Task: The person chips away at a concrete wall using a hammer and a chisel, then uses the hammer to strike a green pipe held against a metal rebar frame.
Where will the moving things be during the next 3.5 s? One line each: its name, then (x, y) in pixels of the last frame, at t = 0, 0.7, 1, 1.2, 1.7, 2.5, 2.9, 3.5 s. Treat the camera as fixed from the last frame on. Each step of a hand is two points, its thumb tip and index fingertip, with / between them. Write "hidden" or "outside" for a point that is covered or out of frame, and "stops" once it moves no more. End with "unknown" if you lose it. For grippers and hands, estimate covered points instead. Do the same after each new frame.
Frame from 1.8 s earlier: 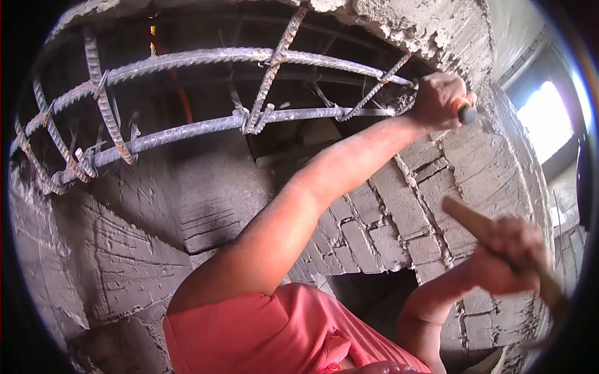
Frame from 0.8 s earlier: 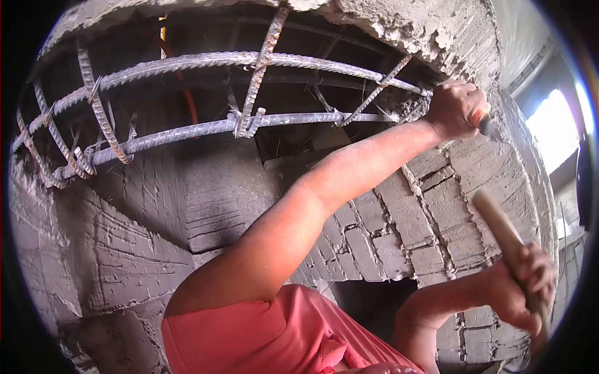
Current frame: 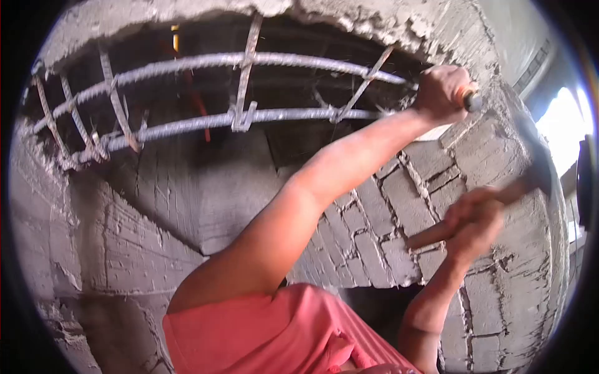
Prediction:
claw hammer with wooden handle: (493, 202) (504, 273) (469, 211) (505, 264) (511, 242) (488, 246) (491, 219) (422, 275)
steel chisel with orange grip: (460, 96) (457, 109) (458, 106) (461, 110) (445, 97) (441, 95) (455, 100) (415, 198)
left hand: (475, 86)/(458, 88) (472, 98)/(456, 98) (472, 100)/(460, 101) (474, 101)/(460, 99) (460, 92)/(446, 90) (456, 86)/(443, 89) (482, 105)/(462, 95) (434, 205)/(430, 200)
right hand: (498, 198)/(474, 196) (511, 338)/(516, 284) (476, 220)/(454, 202) (507, 319)/(510, 269) (520, 278)/(514, 231) (506, 260)/(488, 235) (515, 224)/(496, 203) (416, 272)/(407, 265)

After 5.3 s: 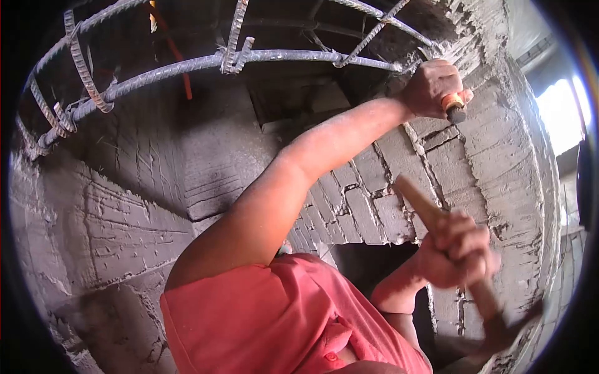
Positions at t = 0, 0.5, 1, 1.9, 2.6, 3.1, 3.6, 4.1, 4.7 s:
claw hammer with wooden handle: (468, 266) (463, 248) (441, 184) (469, 217) (475, 229) (482, 232) (471, 245) (487, 224) (447, 142)
steel chisel with orange grip: (448, 99) (456, 101) (454, 97) (493, 135) (463, 76) (456, 68) (452, 66) (448, 63) (445, 50)
left hand: (469, 98)/(448, 92) (471, 99)/(456, 94) (468, 95)/(453, 92) (512, 145)/(501, 129) (487, 80)/(465, 69) (477, 64)/(463, 58) (472, 57)/(456, 54) (469, 50)/(453, 51) (467, 44)/(450, 44)
right hand: (487, 258)/(452, 257) (455, 223)/(443, 224) (425, 170)/(422, 180) (471, 210)/(458, 210) (486, 232)/(469, 214) (481, 271)/(476, 211) (483, 272)/(462, 222) (498, 250)/(470, 210) (455, 142)/(426, 151)

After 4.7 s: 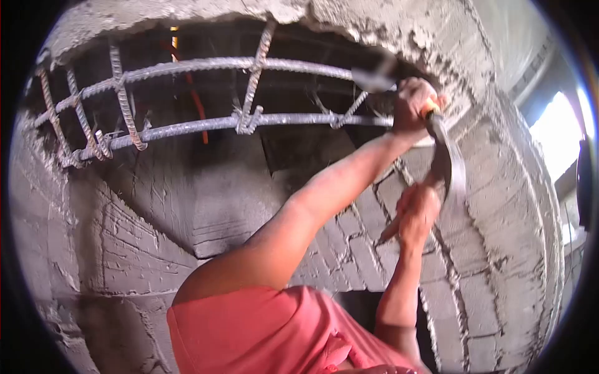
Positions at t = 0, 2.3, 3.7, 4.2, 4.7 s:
claw hammer with wooden handle: (427, 189) (417, 195) (427, 298) (411, 267) (430, 262)
steel chisel with orange grip: (426, 104) (426, 119) (434, 154) (427, 131) (427, 118)
left hand: (446, 94)/(430, 97) (446, 115)/(432, 109) (456, 162)/(442, 150) (452, 131)/(441, 128) (452, 114)/(431, 110)
right hand: (432, 188)/(410, 199) (415, 191)/(401, 203) (419, 329)/(416, 280) (412, 282)/(397, 254) (430, 284)/(419, 239)

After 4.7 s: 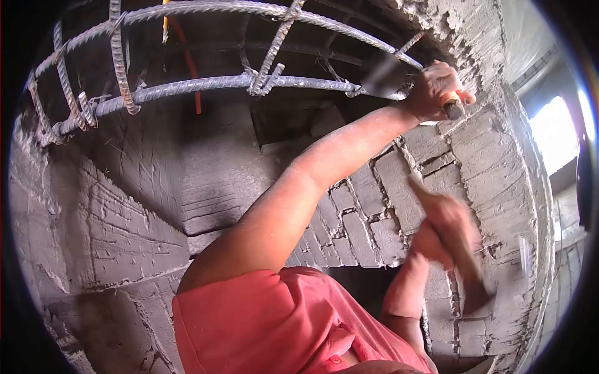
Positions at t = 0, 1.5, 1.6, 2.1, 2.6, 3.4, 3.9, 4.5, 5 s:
claw hammer with wooden handle: (454, 241) (458, 244) (448, 234) (446, 238) (450, 233) (430, 189) (426, 169) (441, 204) (459, 248)
steel chisel with orange grip: (447, 97) (447, 105) (451, 111) (449, 123) (454, 122) (448, 110) (450, 107) stops
left hand: (472, 97)/(453, 90) (462, 105)/(453, 99) (468, 114)/(455, 106) (466, 135)/(453, 122) (468, 131)/(457, 119) (466, 120)/(455, 106) (468, 118)/(455, 107) (463, 122)/(453, 111) (464, 115)/(453, 104)
right hand: (455, 263)/(442, 217) (457, 271)/(443, 214) (450, 257)/(438, 208) (447, 251)/(430, 218) (455, 244)/(438, 219) (426, 199)/(409, 180) (434, 185)/(411, 174) (449, 221)/(426, 194) (463, 285)/(458, 239)

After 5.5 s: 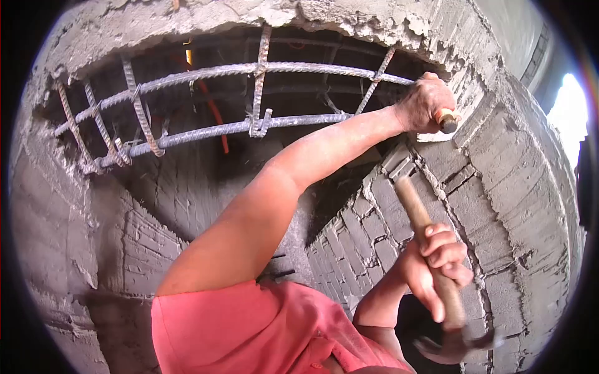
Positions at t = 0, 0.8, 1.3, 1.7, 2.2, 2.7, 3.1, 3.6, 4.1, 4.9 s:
claw hammer with wooden handle: (444, 276) (443, 251) (445, 268) (441, 245) (428, 256) (419, 169) (422, 166) (422, 211) (421, 236) (429, 183)
steel chisel with orange grip: (442, 112) (440, 108) (437, 114) (436, 110) (434, 116) (422, 100) (423, 98) (428, 107) (417, 101) (419, 92)
left hand: (458, 120)/(442, 112) (450, 111)/(442, 106) (456, 120)/(440, 110) (456, 115)/(438, 106) (440, 109)/(440, 102) (443, 105)/(436, 90) (443, 99)/(437, 87) (445, 107)/(441, 93) (439, 95)/(433, 86) (434, 92)/(434, 82)
right hand: (439, 309)/(442, 261) (450, 273)/(436, 229) (449, 300)/(440, 249) (445, 264)/(424, 229) (422, 274)/(415, 236) (397, 172)/(397, 174) (421, 170)/(412, 171) (406, 204)/(407, 202) (414, 222)/(409, 214) (419, 182)/(421, 182)

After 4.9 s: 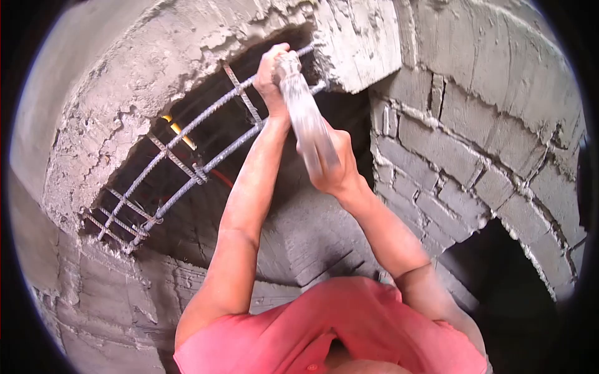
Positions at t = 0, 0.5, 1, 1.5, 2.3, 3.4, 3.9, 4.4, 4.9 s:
claw hammer with wooden handle: (315, 140) (295, 159) (390, 168) (417, 205) (382, 160) (434, 264) (409, 229) (307, 124) (301, 125)
steel chisel with orange grip: (281, 67) (285, 71) (287, 67) (331, 74) (301, 55) (330, 341) (306, 284) (286, 241) hidden
left hand: (294, 53)/(285, 48) (299, 51)/(291, 51) (300, 50)/(291, 49) (335, 66)/(329, 59) (308, 33)/(294, 46) (322, 314)/(323, 326) (309, 277)/(308, 286) (289, 239)/(288, 237) (299, 258)/(296, 259)
right hand: (295, 148)/(308, 144) (291, 171)/(302, 153) (350, 140)/(346, 139) (403, 204)/(394, 195) (396, 207)/(379, 141) (427, 271)/(433, 273) (402, 234)/(406, 236) (286, 117)/(282, 104) (280, 116)/(284, 106)

